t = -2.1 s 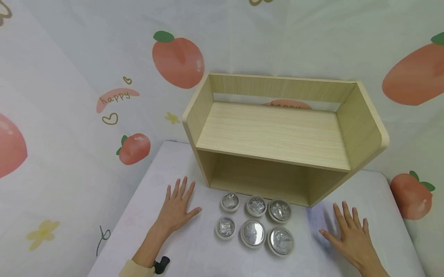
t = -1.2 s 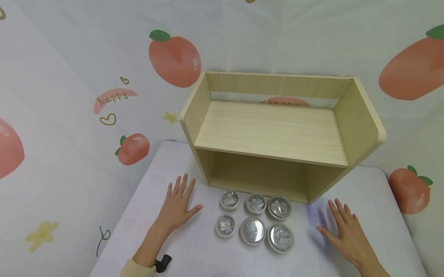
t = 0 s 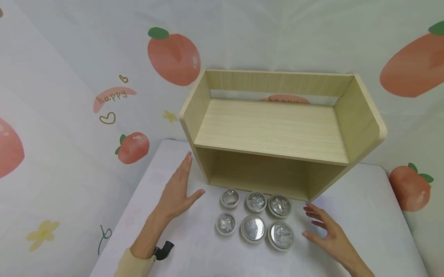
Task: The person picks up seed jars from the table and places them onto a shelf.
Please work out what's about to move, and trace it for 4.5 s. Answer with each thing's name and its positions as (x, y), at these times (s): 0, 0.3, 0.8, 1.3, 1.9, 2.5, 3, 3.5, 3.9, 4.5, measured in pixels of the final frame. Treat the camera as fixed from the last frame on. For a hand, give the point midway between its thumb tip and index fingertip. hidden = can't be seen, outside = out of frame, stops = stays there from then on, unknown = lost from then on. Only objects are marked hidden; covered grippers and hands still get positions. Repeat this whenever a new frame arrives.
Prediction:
large clear seed jar with foil lid: (281, 236) (281, 236) (281, 236) (281, 236) (281, 235) (280, 235) (284, 232) (286, 224) (284, 217) (278, 205)
left hand: (194, 175) (191, 167) (188, 151) (187, 136) (184, 122) (183, 112) (183, 106) (186, 102) stops
right hand: (305, 220) (302, 222) (294, 229) (288, 233) (281, 234) (277, 237) (281, 232) (282, 224) (281, 217) (275, 206)

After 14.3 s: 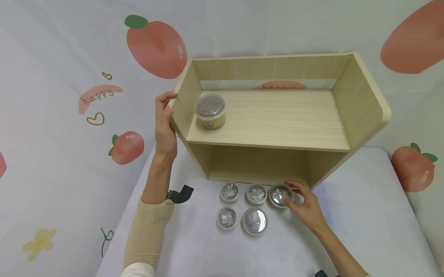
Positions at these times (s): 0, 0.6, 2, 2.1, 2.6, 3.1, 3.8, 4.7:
large clear seed jar with foil lid: (280, 196) (281, 196) (281, 196) (281, 196) (282, 196) (285, 195) (284, 196) (289, 181)
right hand: (283, 193) (282, 194) (280, 196) (280, 196) (280, 196) (285, 195) (283, 196) (288, 183)

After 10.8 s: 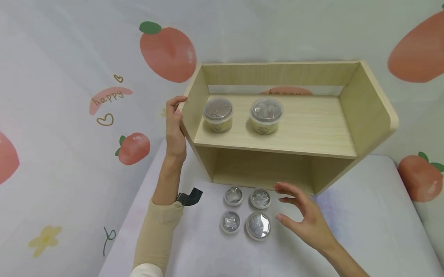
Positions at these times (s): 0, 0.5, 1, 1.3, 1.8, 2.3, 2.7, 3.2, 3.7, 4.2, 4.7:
large clear seed jar with foil lid: (258, 226) (258, 226) (258, 226) (258, 226) (258, 226) (258, 226) (259, 225) (259, 226) (265, 220) (271, 213) (280, 205)
right hand: (278, 203) (272, 213) (266, 222) (264, 225) (262, 228) (259, 228) (258, 227) (259, 227) (265, 220) (271, 212) (280, 206)

